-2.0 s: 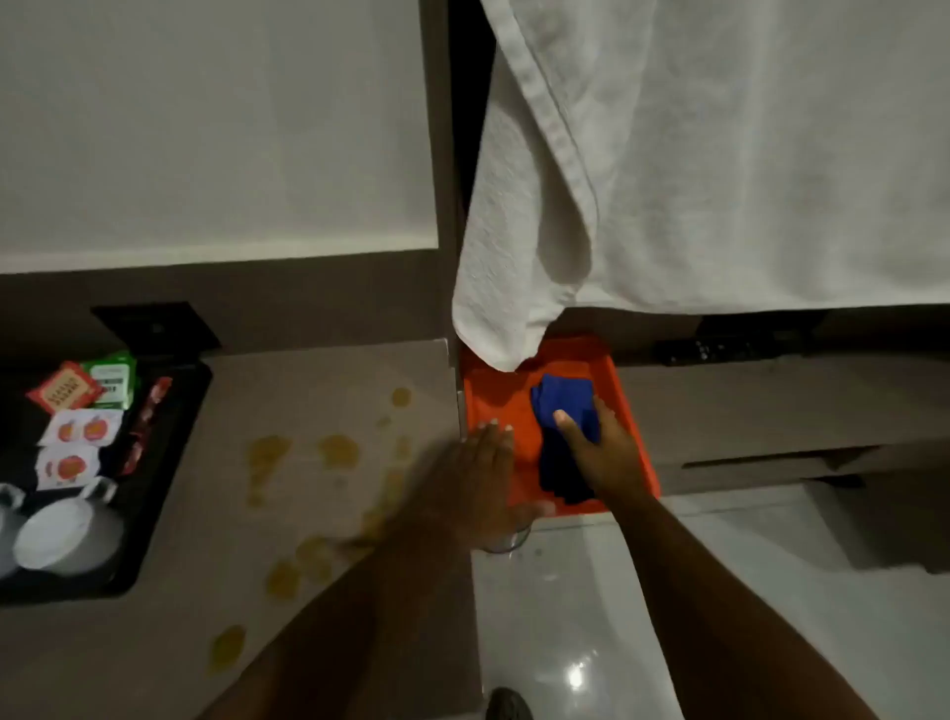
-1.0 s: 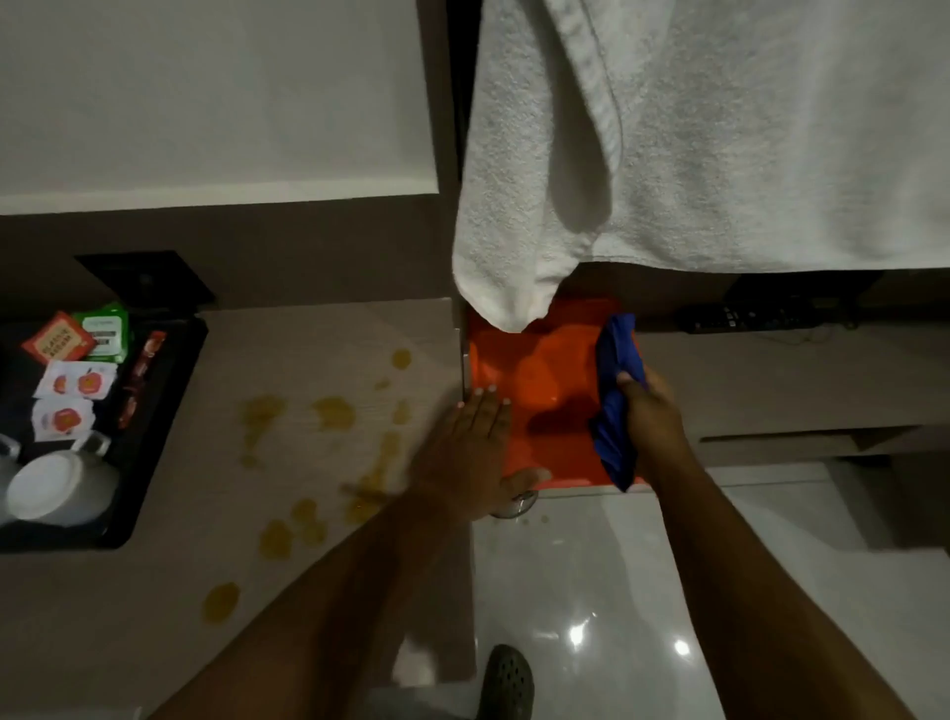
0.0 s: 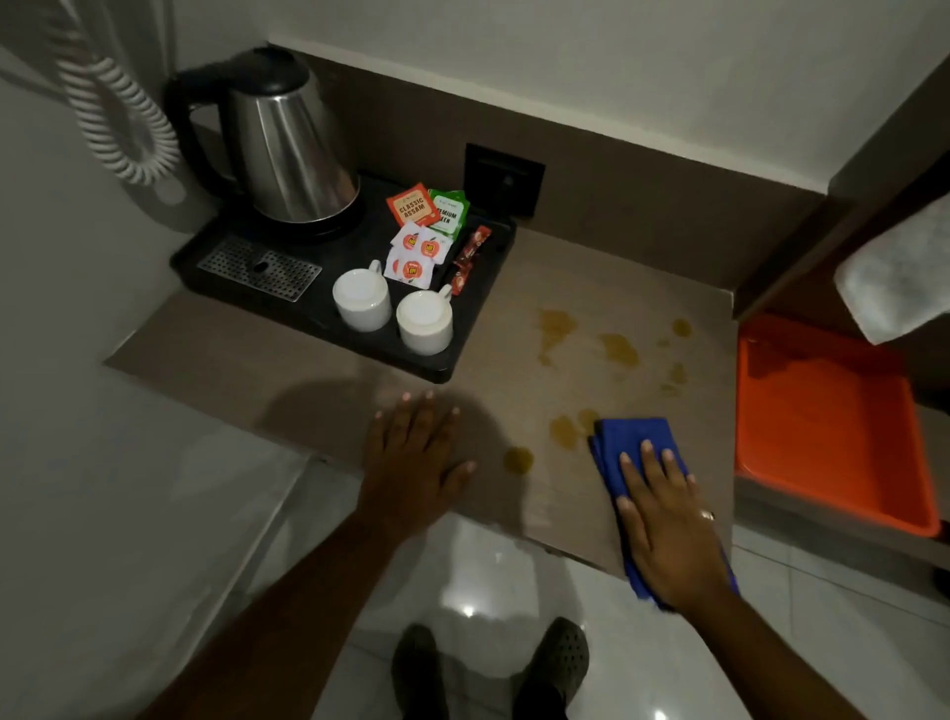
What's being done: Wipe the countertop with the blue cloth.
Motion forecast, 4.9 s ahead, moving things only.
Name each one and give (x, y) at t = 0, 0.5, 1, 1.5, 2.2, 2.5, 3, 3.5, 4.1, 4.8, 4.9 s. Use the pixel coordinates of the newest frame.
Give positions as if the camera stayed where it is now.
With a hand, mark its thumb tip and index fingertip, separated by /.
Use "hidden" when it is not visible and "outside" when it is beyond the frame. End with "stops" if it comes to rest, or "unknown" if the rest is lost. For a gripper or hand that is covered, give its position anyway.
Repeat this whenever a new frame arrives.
blue cloth: (653, 497) (617, 493) (576, 483) (548, 471) (550, 479) (690, 467) (689, 482) (626, 484) (667, 427) (689, 361) (658, 350)
left hand: (469, 464)/(450, 415) (459, 415)/(383, 379) (449, 415)/(374, 378) (449, 411)/(371, 371) (448, 411)/(371, 373) (449, 409)/(370, 372) (446, 411)/(370, 376) (445, 392)/(363, 371) (444, 391)/(363, 375) (443, 390)/(361, 369) (443, 388)/(362, 366)
right hand: (626, 496)/(631, 453) (587, 488)/(591, 443) (543, 476)/(548, 430) (513, 464)/(519, 421) (517, 483)/(518, 437) (669, 454)/(684, 420) (669, 474)/(685, 434) (600, 475)/(610, 429) (652, 417)/(671, 385) (668, 346)/(699, 330) (635, 334)/(669, 318)

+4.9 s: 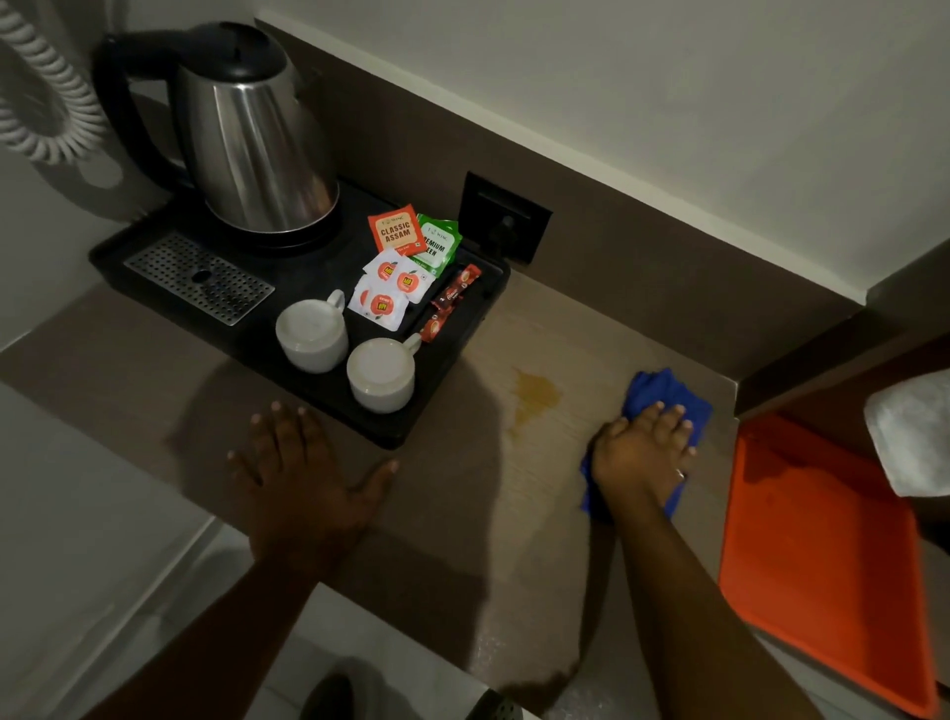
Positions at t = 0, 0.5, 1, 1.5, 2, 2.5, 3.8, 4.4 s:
blue cloth: (647, 442) (683, 424) (675, 408) (579, 375) (522, 448) (491, 509) (451, 558) (628, 585)
left hand: (391, 458)/(301, 412) (392, 451)/(301, 405) (391, 449)/(300, 401) (391, 450)/(300, 401) (393, 447)/(300, 403) (385, 445)/(301, 408) (375, 445)/(299, 405) (368, 446)/(296, 406)
right hand: (625, 421)/(665, 407) (659, 407)/(698, 397) (656, 396)/(686, 377) (566, 373)/(573, 336) (502, 463)/(487, 418) (471, 531)/(451, 477) (427, 553)/(470, 501) (601, 559)/(653, 539)

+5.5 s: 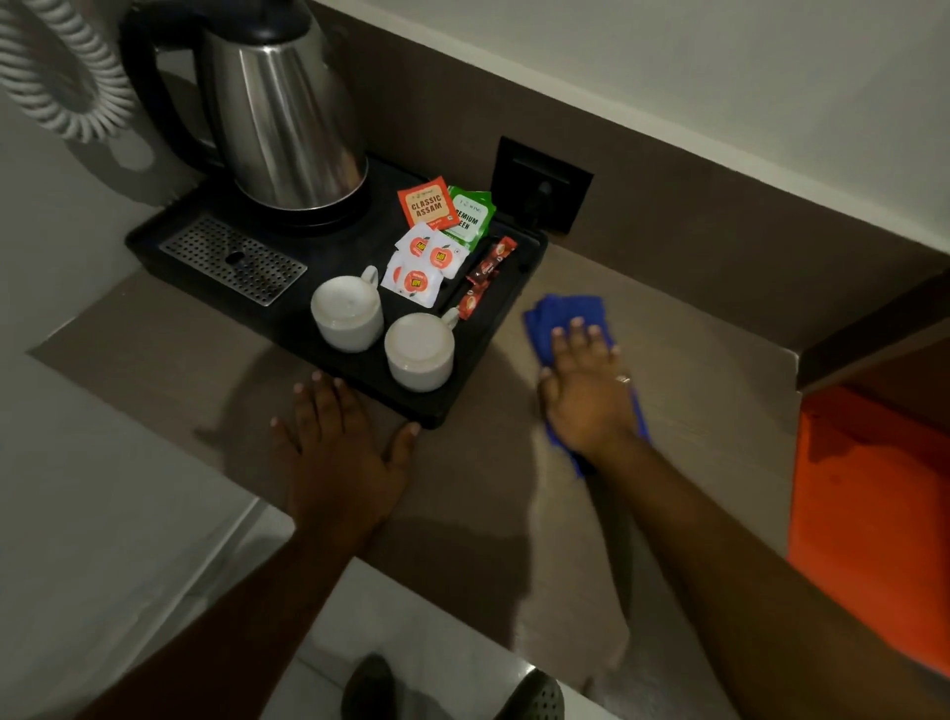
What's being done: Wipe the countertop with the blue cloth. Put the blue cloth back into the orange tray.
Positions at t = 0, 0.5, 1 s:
blue cloth: (582, 377) (564, 478) outside
left hand: (409, 421)/(335, 382) (417, 470)/(370, 430) (826, 590)/(801, 499)
right hand: (546, 369)/(560, 327) (576, 459)/(570, 420) outside

